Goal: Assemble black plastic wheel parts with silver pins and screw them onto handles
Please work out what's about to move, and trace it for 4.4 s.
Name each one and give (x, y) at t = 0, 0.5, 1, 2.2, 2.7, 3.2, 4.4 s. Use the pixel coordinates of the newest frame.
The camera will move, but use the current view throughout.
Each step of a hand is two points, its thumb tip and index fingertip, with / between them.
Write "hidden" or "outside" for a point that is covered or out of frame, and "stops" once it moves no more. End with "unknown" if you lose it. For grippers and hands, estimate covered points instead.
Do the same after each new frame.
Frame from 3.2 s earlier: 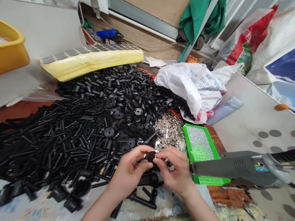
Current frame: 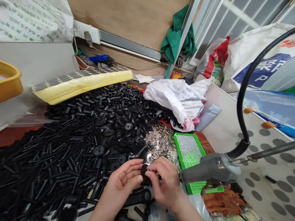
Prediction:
black plastic wheel part with silver pin: (144, 170) (166, 142) (182, 135) (190, 138) (182, 138) (174, 143) (153, 161)
small black plastic insert: hidden hidden hidden hidden hidden (147, 152) (143, 163)
right hand: (151, 169)/(148, 173) (170, 143)/(168, 146) (186, 135)/(184, 137) (193, 139)/(191, 141) (186, 140)/(185, 142) (177, 143)/(176, 146) (159, 162)/(153, 162)

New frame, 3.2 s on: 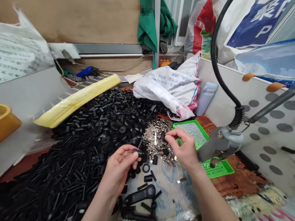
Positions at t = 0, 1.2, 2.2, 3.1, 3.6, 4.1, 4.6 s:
black plastic wheel part with silver pin: (164, 136) (140, 160) stops
small black plastic insert: (137, 152) (135, 163) (136, 163) (137, 165) (135, 163) stops
left hand: (141, 152)/(138, 148) (132, 154)/(142, 159) (134, 158)/(134, 164) (135, 157)/(138, 164) (137, 162)/(139, 161) stops
right hand: (167, 135)/(166, 139) (148, 160)/(140, 161) (146, 155)/(142, 158) (145, 157)/(142, 161) (146, 156)/(144, 160) (142, 162)/(142, 155) (141, 163)/(139, 156)

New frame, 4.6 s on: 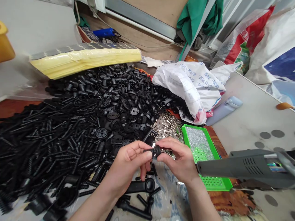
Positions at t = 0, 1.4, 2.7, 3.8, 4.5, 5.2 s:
black plastic wheel part with silver pin: (156, 152) (155, 153) (155, 152) (156, 154) (150, 152) (144, 146)
left hand: (156, 153)/(153, 152) (154, 152)/(152, 152) (154, 150)/(151, 151) (157, 154)/(152, 151) (150, 148)/(149, 151) (142, 142)/(139, 148)
right hand: (156, 155)/(156, 146) (154, 157)/(153, 149) (153, 155)/(151, 145) (154, 159)/(152, 150) (148, 157)/(148, 146) (145, 152)/(144, 141)

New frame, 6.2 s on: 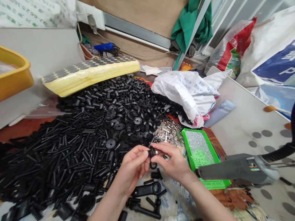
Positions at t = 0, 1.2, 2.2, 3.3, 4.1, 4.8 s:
left hand: (151, 151)/(150, 152) (154, 153)/(149, 156) (152, 152)/(148, 152) (151, 151)/(147, 152) (154, 153)/(154, 146) (154, 156)/(155, 147)
right hand: (152, 158)/(149, 146) (150, 161)/(150, 152) (151, 157)/(152, 149) (154, 150)/(154, 152) (155, 151)/(152, 156) (156, 151)/(155, 159)

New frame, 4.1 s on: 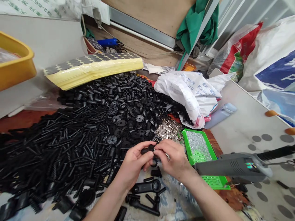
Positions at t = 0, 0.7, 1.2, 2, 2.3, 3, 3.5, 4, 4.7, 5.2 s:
black plastic wheel part with silver pin: (150, 149) (151, 151) (155, 146) (152, 149) (152, 145) (150, 148) (151, 149) (153, 151) (156, 154) (155, 154)
left hand: (156, 151)/(155, 144) (155, 154)/(156, 145) (151, 145)/(157, 139) (151, 148)/(149, 147) (151, 147)/(149, 145) (150, 148)/(147, 147) (151, 150)/(146, 149) (152, 150)/(148, 149) (156, 155)/(151, 156) (155, 149)/(147, 156)
right hand: (157, 149)/(154, 154) (158, 149)/(156, 157) (160, 148)/(159, 155) (156, 149)/(155, 151) (155, 149)/(149, 140) (153, 152)/(147, 143) (154, 154)/(148, 141) (156, 154)/(151, 147) (155, 158)/(151, 151) (158, 152)/(153, 146)

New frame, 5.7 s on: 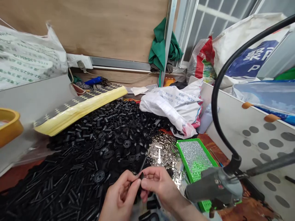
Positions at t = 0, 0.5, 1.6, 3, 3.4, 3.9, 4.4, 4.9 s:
black plastic wheel part with silver pin: (141, 180) (157, 159) (170, 151) (149, 180) (141, 186) (141, 184) (141, 188) (141, 191)
black plastic handle: hidden hidden (154, 123) hidden (121, 198) (130, 203) (133, 208) (133, 206)
left hand: (145, 181)/(140, 191) (151, 154)/(151, 156) (154, 126)/(152, 119) unknown
right hand: (139, 184)/(138, 184) (159, 161)/(156, 155) (175, 148)/(168, 148) (157, 189)/(158, 177) (143, 194)/(145, 180) (144, 193)/(144, 178) (142, 199)/(140, 183) (143, 196)/(138, 183)

